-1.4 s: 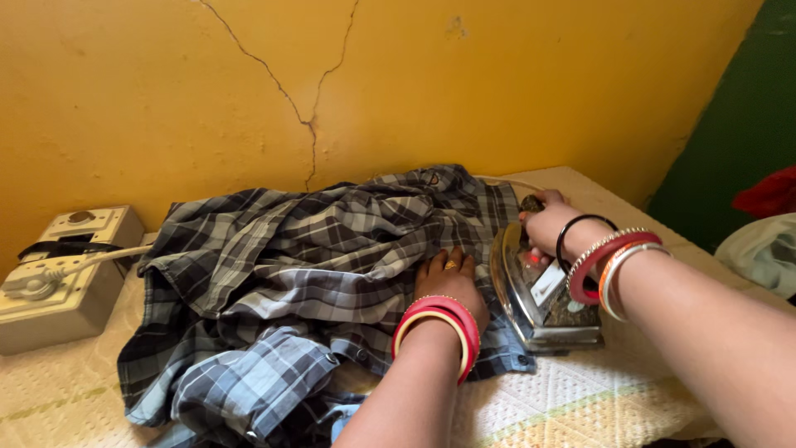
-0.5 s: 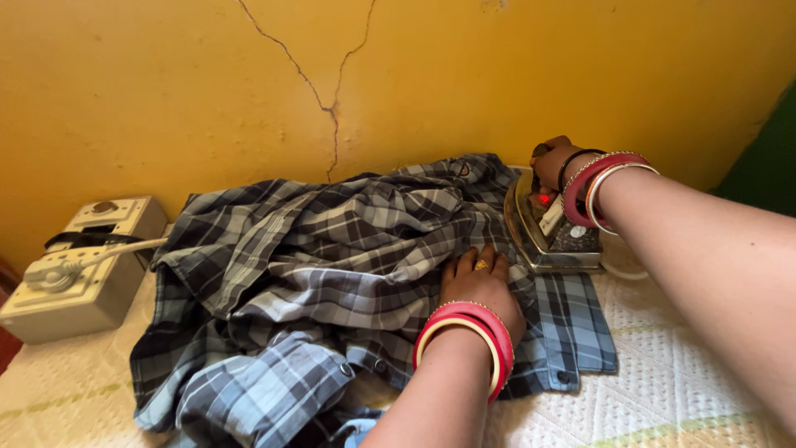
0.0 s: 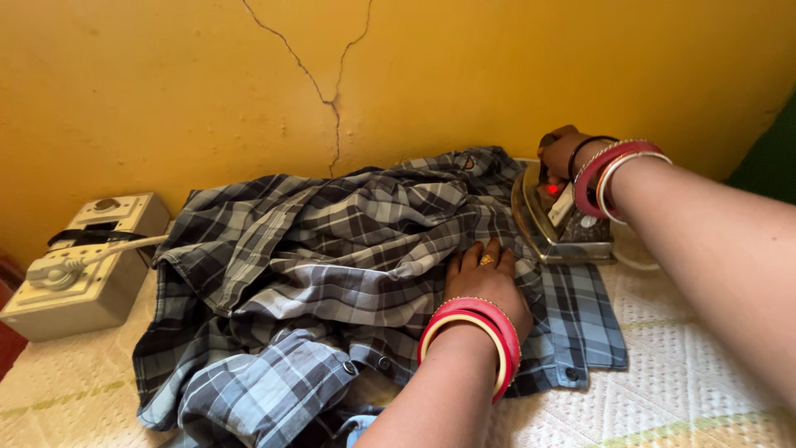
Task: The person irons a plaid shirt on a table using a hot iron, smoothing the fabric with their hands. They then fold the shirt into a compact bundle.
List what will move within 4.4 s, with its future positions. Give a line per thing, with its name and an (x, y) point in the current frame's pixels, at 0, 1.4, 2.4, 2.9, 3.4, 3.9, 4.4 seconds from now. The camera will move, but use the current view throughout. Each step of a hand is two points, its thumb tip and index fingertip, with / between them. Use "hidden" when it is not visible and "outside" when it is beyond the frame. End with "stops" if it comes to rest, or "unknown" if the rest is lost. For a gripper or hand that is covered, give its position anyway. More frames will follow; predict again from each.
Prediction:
chrome electric iron: (561, 215) (566, 214) (572, 226) (587, 249) (600, 267) (592, 245) (610, 295)
left hand: (512, 301)/(504, 249) (518, 294)/(509, 248) (514, 294)/(506, 246) (513, 291)/(510, 247) stops
right hand: (541, 154)/(548, 137) (548, 170)/(546, 149) (557, 160)/(564, 149) (571, 183)/(575, 169) (581, 194)/(583, 175) (573, 179)/(573, 158) (590, 217)/(594, 188)

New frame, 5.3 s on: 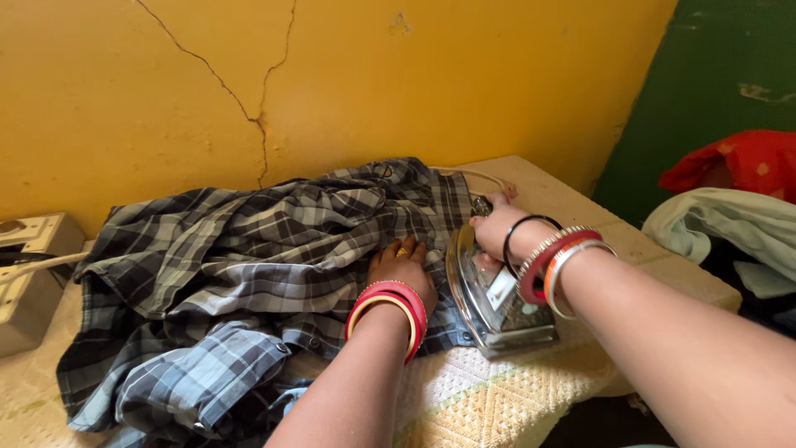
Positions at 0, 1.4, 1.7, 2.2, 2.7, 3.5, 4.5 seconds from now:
chrome electric iron: (500, 289) (495, 278) (473, 240) (470, 238) (468, 235) (458, 215) (459, 220)
right hand: (473, 222)/(489, 198) (473, 215)/(481, 194) (456, 187)/(468, 171) (454, 190)/(465, 169) (451, 183)/(462, 167) (445, 196)/(439, 162) (445, 168)/(452, 157)

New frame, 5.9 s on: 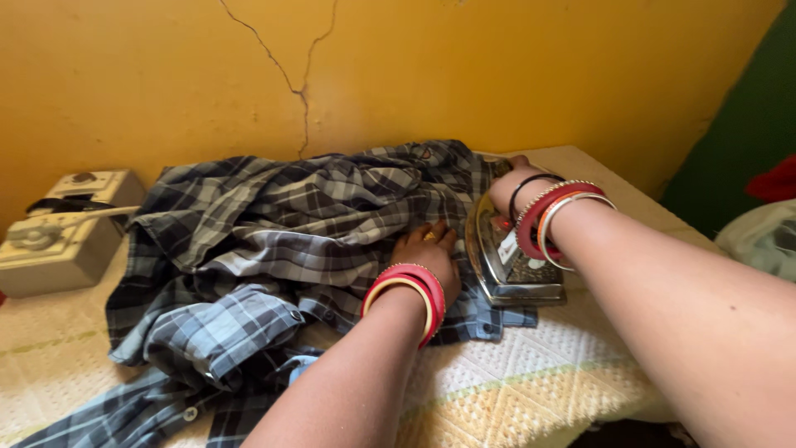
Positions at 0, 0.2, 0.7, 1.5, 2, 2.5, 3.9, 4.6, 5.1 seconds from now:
chrome electric iron: (512, 248) (523, 259) (530, 270) (616, 192) (628, 196) (673, 154) (623, 186) stops
left hand: (451, 263)/(451, 229) (453, 261)/(454, 230) (449, 264)/(450, 229) (454, 264)/(458, 233) (452, 264)/(459, 232) (450, 267)/(457, 236) (454, 267)/(459, 233) (534, 269)/(477, 244) (559, 308)/(482, 257)
right hand: (502, 205)/(524, 162) (518, 217)/(502, 196) (508, 202)/(514, 179) (597, 176)/(664, 155) (644, 182)/(681, 183) (701, 159)/(716, 164) (635, 186)/(639, 186) (621, 198)/(647, 204) (584, 236)/(579, 244)

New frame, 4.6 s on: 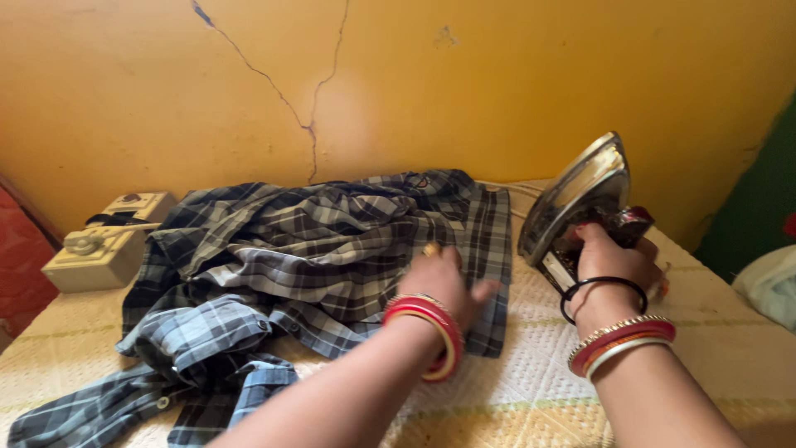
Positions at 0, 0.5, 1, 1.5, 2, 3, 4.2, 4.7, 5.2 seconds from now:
blue and black plaid shirt: (313, 275) (313, 275) (313, 275) (328, 272) (318, 269) (308, 281) (291, 286) stops
left hand: (493, 286)/(449, 262) (521, 325)/(458, 274) (501, 317)/(479, 298) (482, 303)/(467, 297) (397, 284)/(397, 295) (430, 304)/(422, 306) (429, 333)/(427, 285) (433, 333)/(434, 305) (470, 316)/(464, 272)
right hand: (579, 223)/(612, 229) (554, 258)/(558, 266) (472, 240)/(471, 249) (458, 232)/(461, 240) (473, 214)/(479, 198) (436, 245)/(432, 221) (427, 264)/(430, 238) (446, 302)/(444, 283) (495, 299)/(506, 279)

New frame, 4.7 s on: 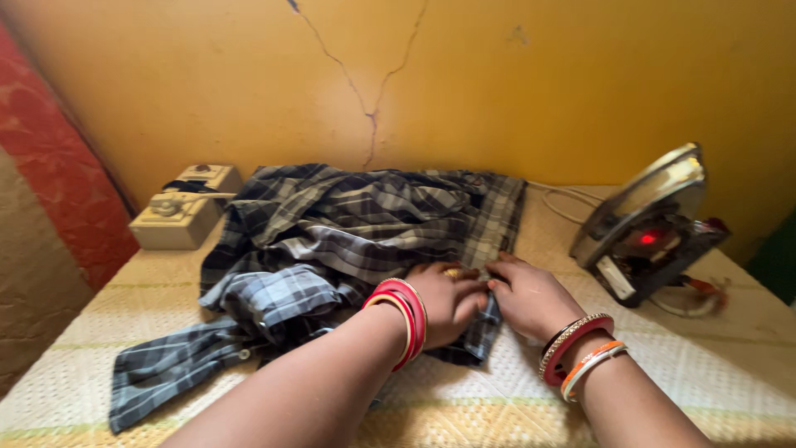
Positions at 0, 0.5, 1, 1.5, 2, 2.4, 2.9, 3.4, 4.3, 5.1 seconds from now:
chrome electric iron: (649, 229) (649, 229) (649, 229) (649, 229) (640, 216) (639, 217) (623, 202) (560, 237) (503, 281) (499, 282)
left hand: (484, 304)/(483, 282) (516, 295)/(511, 255) (567, 306)/(540, 257) (576, 309)/(546, 265) (568, 310)/(544, 270) (568, 310)/(545, 270) (492, 315)/(496, 274) (462, 297)/(460, 269) (444, 295)/(447, 265) (440, 295)/(445, 265)
right hand: (494, 280)/(491, 264) (542, 281)/(552, 266) (606, 288)/(613, 296) (637, 270)/(656, 288) (646, 225)/(649, 229) (677, 209)/(666, 223) (648, 169)/(640, 188) (564, 180)/(561, 197) (489, 221)/(496, 240) (497, 231)/(527, 202)

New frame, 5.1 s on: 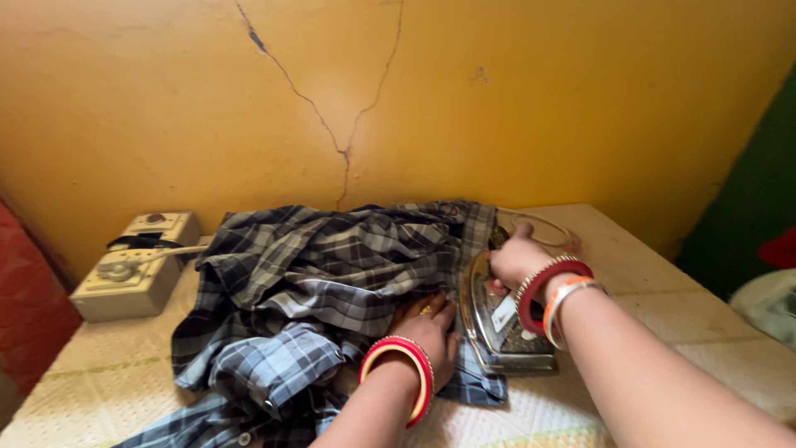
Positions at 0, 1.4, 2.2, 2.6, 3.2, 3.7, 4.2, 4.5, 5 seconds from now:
chrome electric iron: (504, 314) (503, 326) (492, 274) (502, 326) (490, 269) (491, 284) (484, 265) (477, 254) (491, 300)
right hand: (499, 262)/(522, 229) (497, 286)/(525, 232) (484, 247)/(510, 201) (498, 289)/(522, 232) (481, 228)/(498, 210) (482, 247)/(498, 210) (473, 230)/(485, 201) (467, 215)/(482, 195) (481, 270)/(495, 212)

